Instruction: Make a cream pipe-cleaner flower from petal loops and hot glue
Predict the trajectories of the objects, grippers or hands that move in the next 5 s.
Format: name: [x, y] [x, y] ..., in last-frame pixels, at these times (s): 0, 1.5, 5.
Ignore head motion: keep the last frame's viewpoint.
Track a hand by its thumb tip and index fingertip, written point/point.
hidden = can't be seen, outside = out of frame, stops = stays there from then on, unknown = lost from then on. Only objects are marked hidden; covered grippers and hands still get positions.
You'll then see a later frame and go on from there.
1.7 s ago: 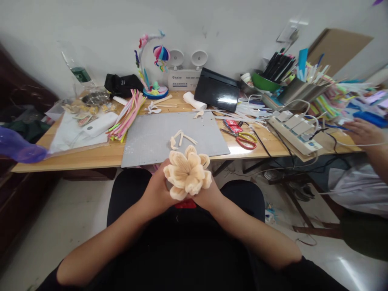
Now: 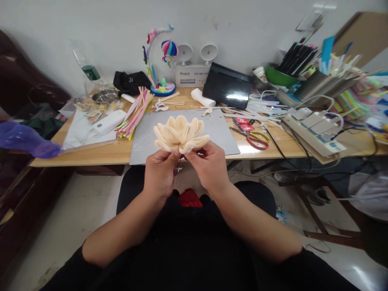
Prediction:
cream pipe-cleaner flower: [181, 136] [159, 128] [165, 157]
left hand: [182, 150]/[182, 153] [163, 142]/[171, 143] [170, 165]/[177, 162]
right hand: [184, 149]/[186, 153] [171, 163]/[168, 164] [187, 176]/[176, 170]

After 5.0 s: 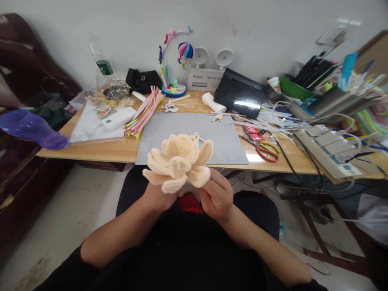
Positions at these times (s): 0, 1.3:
cream pipe-cleaner flower: [179, 163] [142, 139]
left hand: [186, 174]/[191, 170] [147, 152]/[159, 153]
right hand: [198, 184]/[189, 178] [231, 176]/[228, 178]

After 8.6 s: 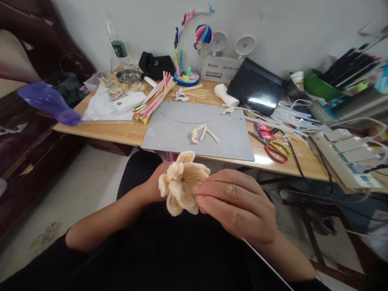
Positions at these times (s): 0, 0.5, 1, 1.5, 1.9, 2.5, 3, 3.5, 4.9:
thin metal stem wire: [258, 255] [242, 243] [289, 179] [221, 166] [214, 172] [217, 169] [218, 169] [217, 171] [191, 163]
right hand: [198, 203]/[199, 205] [192, 196]/[190, 196] [231, 167]/[225, 165] [222, 178]/[214, 169] [221, 188]/[211, 182] [227, 185]/[222, 173] [228, 181]/[226, 169] [225, 181]/[222, 170] [198, 169]/[188, 157]

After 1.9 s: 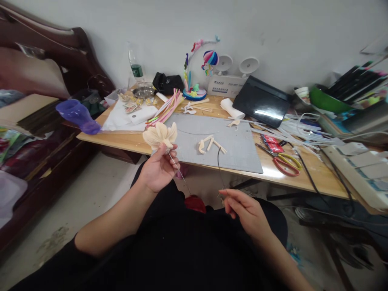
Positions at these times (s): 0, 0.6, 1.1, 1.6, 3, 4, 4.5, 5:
cream pipe-cleaner flower: [161, 136] [168, 138] [165, 139] [162, 139] [168, 140] [161, 136] [185, 142] [185, 157]
thin metal stem wire: [222, 182] [224, 179] [225, 178] [225, 180] [200, 171] [193, 176] [209, 162] [204, 167]
left hand: [165, 143]/[175, 146] [166, 145]/[178, 147] [165, 147]/[179, 148] [164, 146]/[176, 147] [172, 147]/[183, 150] [172, 147]/[179, 150] [192, 170]/[191, 161] [190, 172]/[183, 135]
right hand: [229, 198]/[219, 191] [236, 195]/[230, 182] [236, 191]/[234, 179] [233, 191]/[230, 180] [206, 178]/[197, 166] [197, 176]/[188, 171] [212, 166]/[202, 160] [213, 170]/[205, 165]

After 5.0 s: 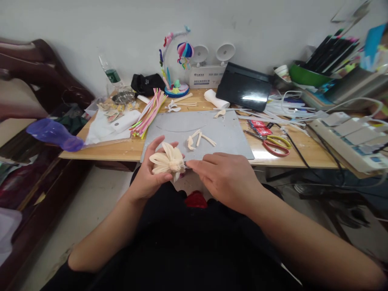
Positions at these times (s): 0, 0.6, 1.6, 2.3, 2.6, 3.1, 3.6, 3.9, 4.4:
cream pipe-cleaner flower: [168, 161] [172, 156] [173, 161] [173, 163] [172, 161] [174, 161] stops
thin metal stem wire: [189, 167] [188, 169] [193, 175] [211, 137] [189, 163] [257, 166] [252, 172] [255, 183] [192, 168]
left hand: [174, 176]/[163, 138] [177, 171]/[164, 143] [184, 172]/[185, 160] [183, 170]/[182, 160] [177, 167]/[178, 158] [178, 168]/[181, 159] [179, 168]/[182, 162] [182, 170]/[181, 164] [182, 170]/[181, 164]
right hand: [198, 169]/[190, 165] [205, 176]/[193, 170] [208, 180]/[203, 181] [213, 148]/[202, 152] [202, 166]/[199, 172] [197, 169]/[195, 174] [194, 168]/[191, 172] [194, 167]/[190, 169] [197, 165]/[199, 170]

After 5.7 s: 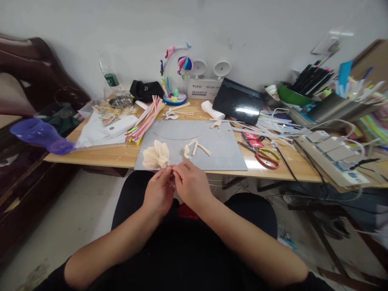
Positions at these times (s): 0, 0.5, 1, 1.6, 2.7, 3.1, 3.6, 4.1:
cream pipe-cleaner flower: [156, 156] [141, 150] [129, 142] [136, 139] [158, 152] [158, 151] [161, 153] [162, 154]
thin metal stem wire: [221, 185] [160, 173] [154, 172] [169, 177] [133, 197] [105, 163] [108, 171] [109, 166]
thin metal stem wire: [178, 139] [178, 139] [178, 139] [178, 139] [188, 137] [216, 121] [218, 113] [213, 117]
left hand: [172, 168]/[173, 167] [152, 161]/[152, 161] [139, 153]/[139, 152] [141, 147]/[142, 146] [153, 155]/[148, 155] [150, 151]/[149, 149] [154, 150]/[156, 149] [155, 149]/[158, 148]
right hand: [176, 172]/[171, 172] [162, 157]/[158, 157] [177, 138]/[175, 137] [177, 142]/[177, 138] [187, 137]/[186, 136] [188, 123]/[188, 125] [163, 124]/[163, 125] [157, 127]/[155, 129]

